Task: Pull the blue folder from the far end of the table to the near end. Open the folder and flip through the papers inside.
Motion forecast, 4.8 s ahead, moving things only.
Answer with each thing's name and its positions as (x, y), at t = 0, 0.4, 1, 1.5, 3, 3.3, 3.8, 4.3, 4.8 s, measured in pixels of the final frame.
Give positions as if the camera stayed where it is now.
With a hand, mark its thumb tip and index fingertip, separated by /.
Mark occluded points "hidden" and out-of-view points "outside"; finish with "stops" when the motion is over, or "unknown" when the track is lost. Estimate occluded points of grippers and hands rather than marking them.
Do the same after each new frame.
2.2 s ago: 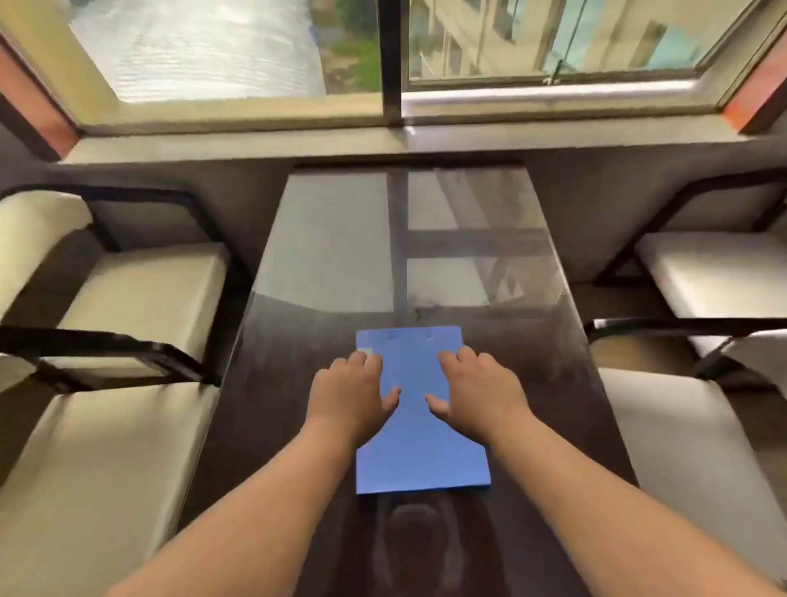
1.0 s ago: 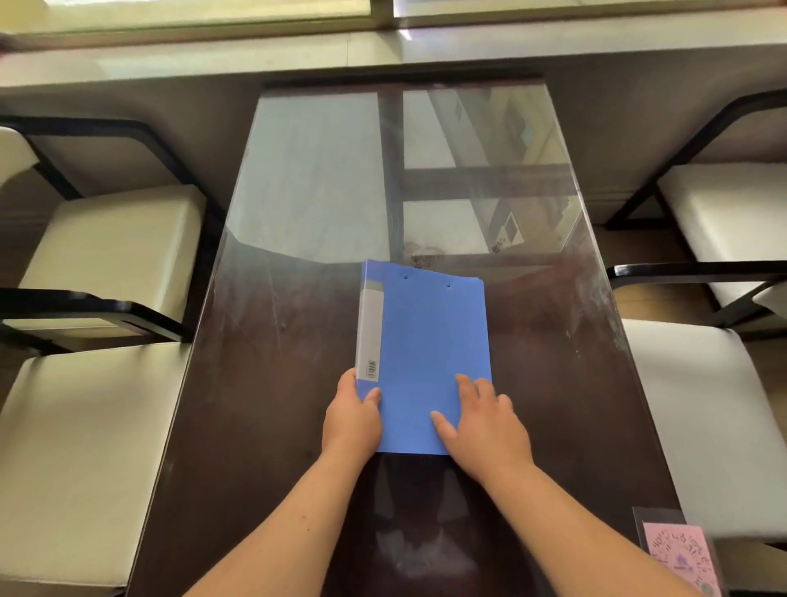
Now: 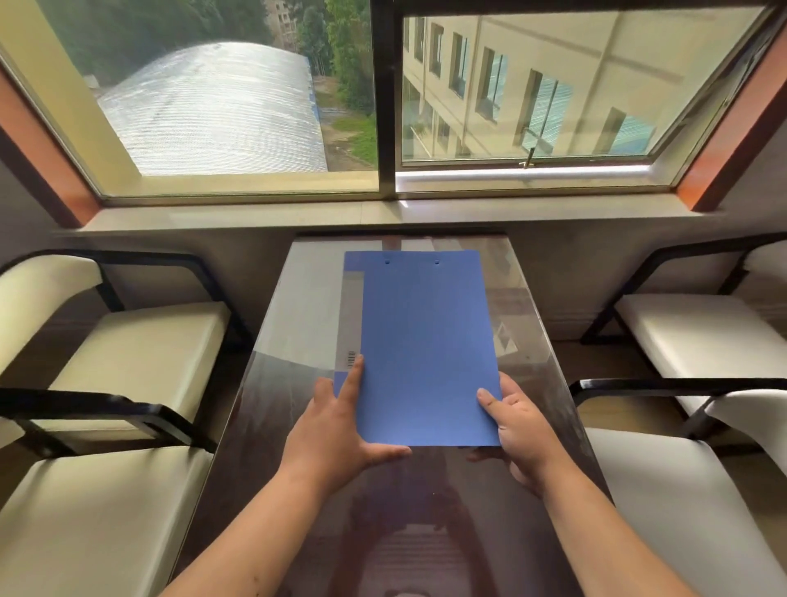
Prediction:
blue folder: (418, 347) (423, 338) (347, 319) (357, 314) (362, 313) (356, 314) (356, 312) (378, 303) (371, 303)
menu sheet with orange bands: hidden hidden (435, 323) (447, 314) (449, 301) (446, 298) (444, 297) (341, 292) (323, 283)
left hand: (411, 452)/(357, 351) (404, 448)/(354, 357) (307, 383)/(326, 427) (308, 390)/(338, 433) (435, 370)/(437, 376) (426, 365)/(427, 376) (433, 372)/(428, 375) (308, 362)/(315, 370) (456, 386)/(430, 362)
right hand: (477, 391)/(466, 372) (476, 392)/(467, 371) (498, 373)/(483, 362) (506, 367)/(492, 357) (510, 356)/(489, 353) (510, 354)/(490, 349) (510, 351)/(488, 345) (525, 347)/(505, 342) (516, 346)/(492, 340)

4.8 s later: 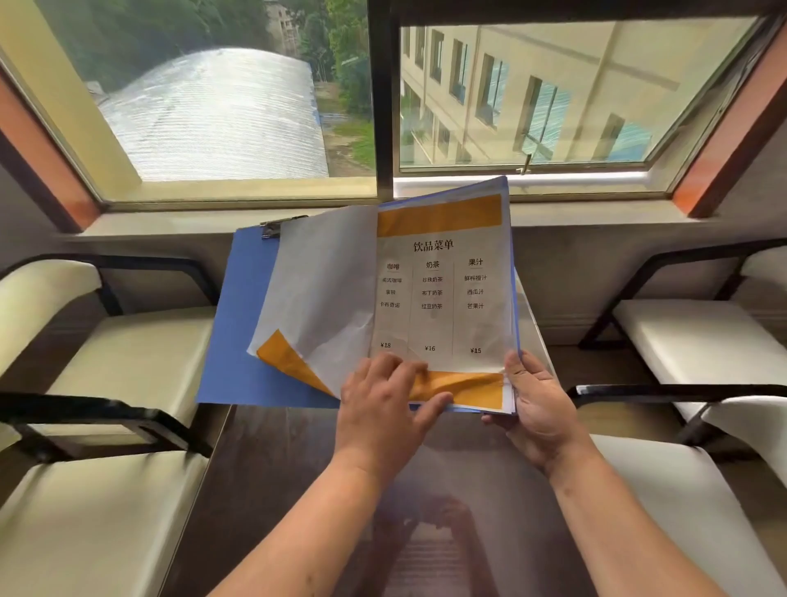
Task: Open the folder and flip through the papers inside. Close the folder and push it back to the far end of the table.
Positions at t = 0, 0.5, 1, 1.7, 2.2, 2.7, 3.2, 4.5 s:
blue folder: (364, 310) (370, 308) (369, 306) (367, 310) (379, 301) (371, 304) (370, 298) (416, 291)
menu sheet with orange bands: (443, 300) (391, 287) (323, 291) (315, 301) hidden hidden hidden hidden
menu sheet with drink pictures and blank back: hidden (459, 299) (459, 299) (446, 294) (325, 287) (318, 294) (323, 295) hidden
left hand: (447, 393)/(422, 369) (348, 345)/(353, 358) (301, 368)/(291, 380) (432, 374)/(425, 379) (298, 359)/(313, 369) (302, 367)/(315, 388) (317, 374)/(321, 386) (351, 368)/(334, 360)
right hand: (507, 353)/(483, 348) (514, 353)/(492, 347) (513, 349)/(494, 342) (511, 347)/(489, 342) (524, 344)/(501, 334) (519, 341)/(495, 332) (519, 340)/(498, 331) (487, 347)/(469, 331)

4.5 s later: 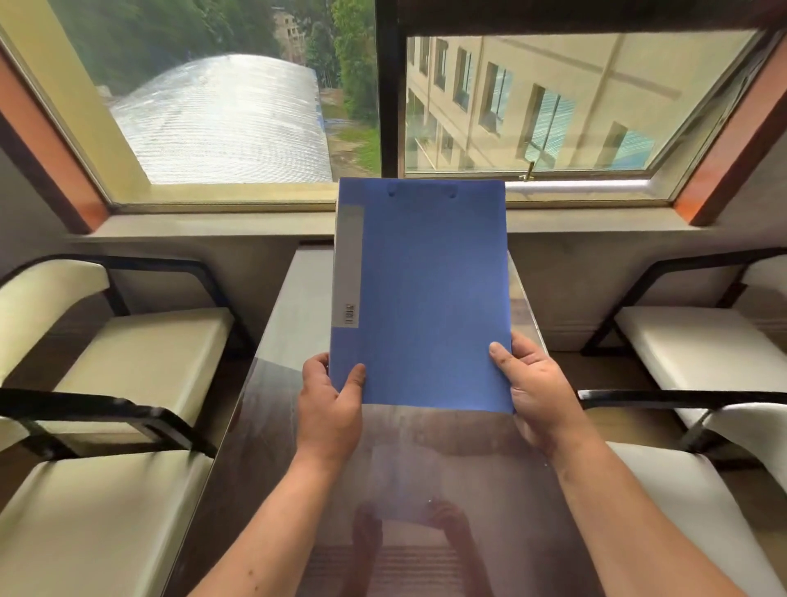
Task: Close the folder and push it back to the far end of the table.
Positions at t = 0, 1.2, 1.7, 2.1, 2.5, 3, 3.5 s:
blue folder: (422, 293) (424, 548) outside outside outside outside outside
left hand: (358, 367)/(341, 359) outside outside outside outside outside outside
right hand: (490, 348)/(473, 332) outside outside outside outside outside outside

